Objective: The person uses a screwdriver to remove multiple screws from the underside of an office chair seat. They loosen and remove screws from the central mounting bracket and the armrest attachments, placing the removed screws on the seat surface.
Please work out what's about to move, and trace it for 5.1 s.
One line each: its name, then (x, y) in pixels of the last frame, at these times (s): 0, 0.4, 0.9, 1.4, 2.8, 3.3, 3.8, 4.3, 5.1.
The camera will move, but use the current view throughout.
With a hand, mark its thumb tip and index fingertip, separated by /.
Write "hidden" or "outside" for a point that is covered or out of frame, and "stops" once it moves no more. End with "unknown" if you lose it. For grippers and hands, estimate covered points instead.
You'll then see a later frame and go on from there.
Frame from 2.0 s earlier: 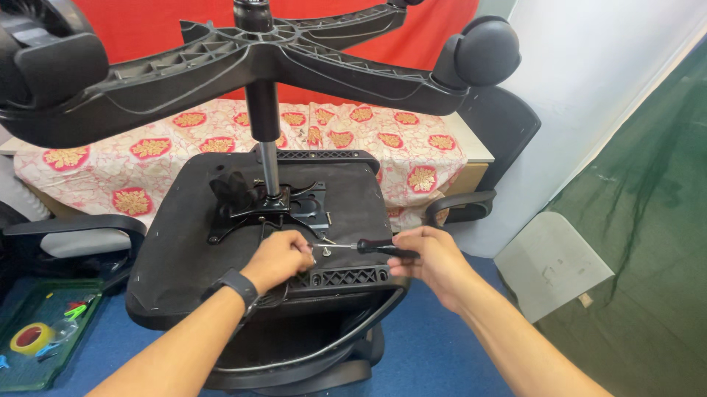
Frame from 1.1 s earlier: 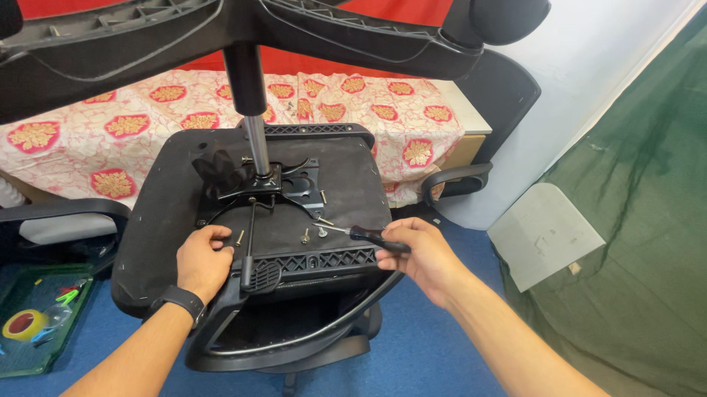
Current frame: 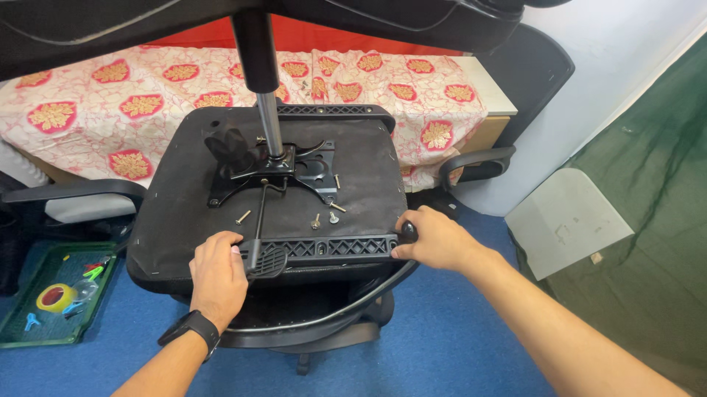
black-handled screwdriver: (408, 233) (391, 253) (348, 279) (329, 280) (382, 279) (437, 255) (413, 280) (383, 311) (290, 331)
black office chair with lattice armrests: (274, 190) (268, 181) (270, 178) (249, 191) (238, 185) (266, 178) (271, 182) (263, 190) (216, 211)
left hand: (236, 251)/(240, 237) (210, 239)/(217, 229) (184, 203)/(185, 201) (218, 213)/(215, 204) (252, 299)/(247, 257) (243, 279)/(250, 249) (226, 257)/(221, 228) (293, 285)/(289, 256) (233, 331)/(229, 283)
right hand: (395, 255)/(401, 230) (371, 274)/(382, 248) (321, 304)/(365, 259) (319, 298)/(348, 304) (335, 240)/(348, 240) (396, 220)/(417, 199) (388, 244)/(404, 251) (334, 278)/(356, 289) (247, 280)/(255, 293)

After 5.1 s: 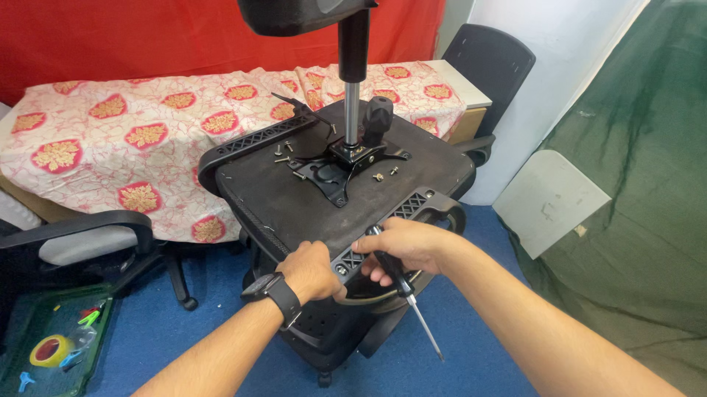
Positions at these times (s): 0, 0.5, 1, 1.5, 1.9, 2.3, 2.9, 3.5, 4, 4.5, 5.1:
black-handled screwdriver: (402, 285) (333, 214) (299, 224) (284, 229) (284, 228) (279, 230) (280, 220) (280, 222) (270, 223) (252, 224) (260, 209)
small metal screw: (341, 268) (341, 268) (341, 268) (341, 268) (289, 268) (285, 266) (280, 261) (279, 259) (275, 260) (267, 260) (267, 260)
left hand: (341, 301)/(319, 264) (314, 297)/(295, 255) (295, 292)/(276, 249) (291, 293)/(275, 254) (289, 294)/(279, 264) (286, 291)/(279, 259) (276, 288)/(272, 256) (272, 286)/(268, 257) (274, 289)/(267, 255) (273, 292)/(266, 259) (274, 294)/(269, 262)
right hand: (356, 246)/(360, 260) (321, 195)/(329, 163) (288, 208)/(298, 182) (266, 208)/(286, 184) (270, 214)/(288, 190) (259, 215)/(293, 187) (271, 221)/(272, 174) (277, 205)/(305, 190) (267, 215)/(275, 195) (238, 223)/(236, 209) (243, 222)/(242, 171)

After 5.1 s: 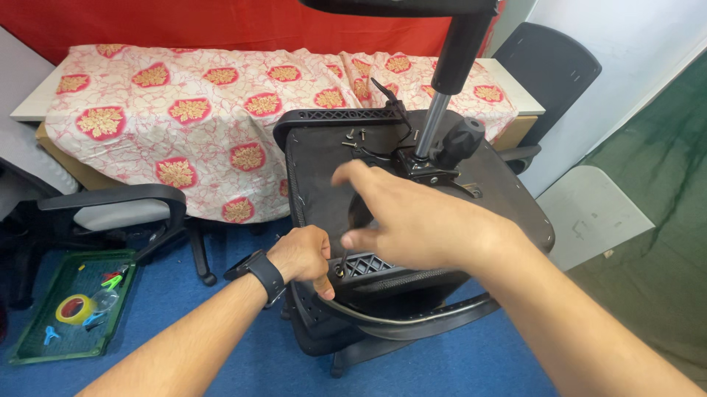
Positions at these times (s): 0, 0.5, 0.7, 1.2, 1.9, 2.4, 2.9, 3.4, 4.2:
black-handled screwdriver: (355, 224) (363, 229) (356, 237) (359, 221) (349, 232) (359, 229) (344, 227) (341, 228) (336, 224)
small metal screw: (339, 270) (340, 268) (337, 268) (341, 267) (340, 270) (339, 268) (331, 262) (329, 259) (327, 256)
left hand: (328, 298)/(320, 263) (329, 275)/(323, 257) (327, 269)/(324, 261) (328, 265)/(336, 262) (326, 266)/(333, 262) (324, 264)/(331, 260) (320, 258)/(327, 253) (317, 254)/(323, 250) (315, 252)/(321, 251)
right hand: (337, 238)/(335, 178) (359, 210)/(394, 196) (350, 232)/(346, 208) (333, 245)/(332, 216) (345, 249)/(327, 216) (359, 210)/(394, 189) (348, 233)/(331, 217) (336, 219)/(337, 201) (337, 203)/(365, 170)

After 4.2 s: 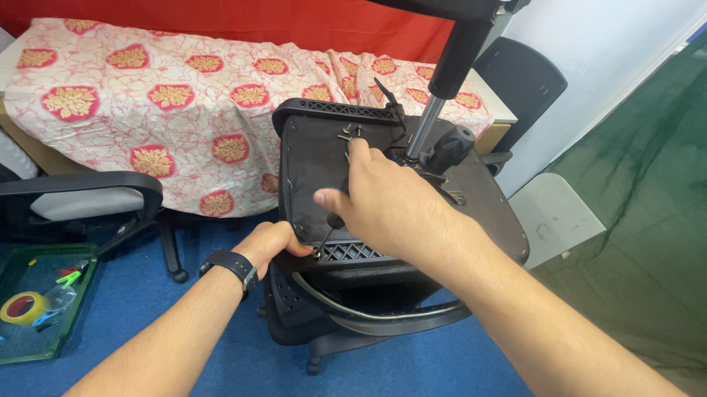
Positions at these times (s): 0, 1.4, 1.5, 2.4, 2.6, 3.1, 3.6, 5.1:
black-handled screwdriver: (336, 221) (335, 210) (336, 216) (338, 209) (332, 220) (350, 198) (419, 198) (343, 217)
left hand: (305, 249)/(310, 248) (314, 271)/(312, 248) (314, 271)/(312, 248) (316, 271)/(308, 249) (316, 270)/(310, 249) (315, 258)/(309, 251) (323, 248)/(307, 249) (314, 259)/(314, 249)
right hand: (338, 200)/(366, 169) (324, 211)/(337, 144) (337, 194)/(355, 187) (325, 209)/(329, 199) (332, 215)/(321, 209) (375, 182)/(372, 168) (438, 181)/(440, 172) (348, 202)/(350, 184)

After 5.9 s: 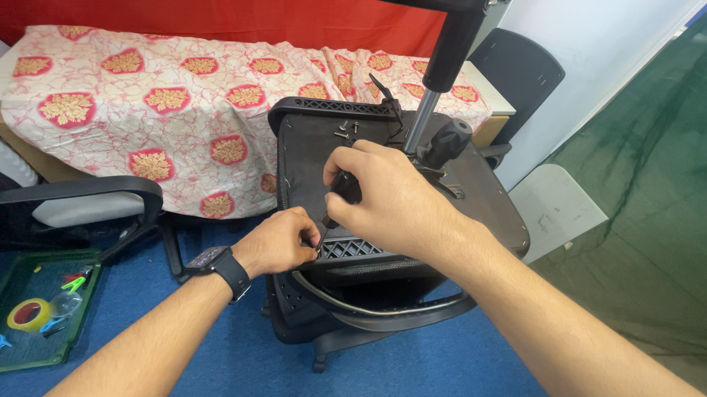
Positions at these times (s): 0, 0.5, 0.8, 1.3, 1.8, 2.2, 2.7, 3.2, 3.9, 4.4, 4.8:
black-handled screwdriver: (335, 213) (335, 214) (334, 214) (334, 218) (332, 224) (331, 224) (321, 220) (331, 214) (333, 216) (328, 211) (332, 209)
small metal screw: (318, 249) (318, 249) (319, 249) (318, 250) (319, 250) (318, 250) (316, 249) (319, 247) (320, 247) (319, 244) (319, 229)
left hand: (313, 257)/(312, 246) (314, 256)/(312, 245) (314, 257)/(311, 245) (314, 256)/(311, 247) (318, 258)/(310, 249) (317, 260)/(309, 249) (319, 259)/(309, 249) (320, 261)/(309, 249) (322, 257)/(308, 248) (330, 253)/(311, 246) (331, 252)/(316, 234)
right hand: (336, 198)/(336, 181) (334, 197)/(335, 178) (335, 198)/(337, 181) (333, 198)/(368, 188) (346, 225)/(335, 197) (352, 215)/(350, 201) (320, 228)/(296, 205) (322, 229)/(318, 201) (330, 202)/(359, 174) (323, 204)/(325, 167) (325, 195)/(334, 177)

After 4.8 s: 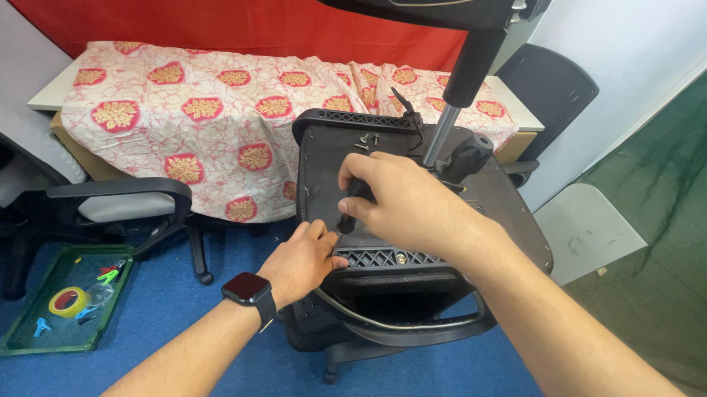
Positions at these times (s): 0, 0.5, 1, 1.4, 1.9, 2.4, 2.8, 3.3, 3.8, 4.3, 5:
black-handled screwdriver: (348, 221) (405, 171) (441, 192) (436, 202) (427, 220) (415, 220) (439, 222) (427, 226) (423, 222) (413, 221) (412, 224)
black office chair with lattice armrests: (413, 191) (413, 191) (413, 191) (413, 191) (413, 191) (423, 190) (427, 192) (433, 191) (438, 187) stops
small metal screw: (336, 239) (337, 222) (347, 223) (360, 228) hidden hidden hidden hidden hidden hidden hidden
left hand: (347, 262)/(333, 244) (351, 221)/(333, 216) (338, 225)/(342, 221) (361, 235)/(361, 227) (388, 267)/(378, 245) (381, 274)/(370, 243) (376, 272)/(367, 242) (376, 273)/(366, 242) (376, 272)/(366, 241) (377, 273)/(367, 241) (379, 285)/(368, 242)
right hand: (341, 207)/(351, 189) (427, 144)/(435, 138) (468, 172)/(471, 167) (456, 182)/(460, 176) (438, 200)/(438, 191) (412, 209)/(417, 175) (446, 210)/(458, 189) (427, 219)/(435, 192) (422, 213)/(432, 186) (402, 198)/(425, 192) (408, 205)/(432, 195)

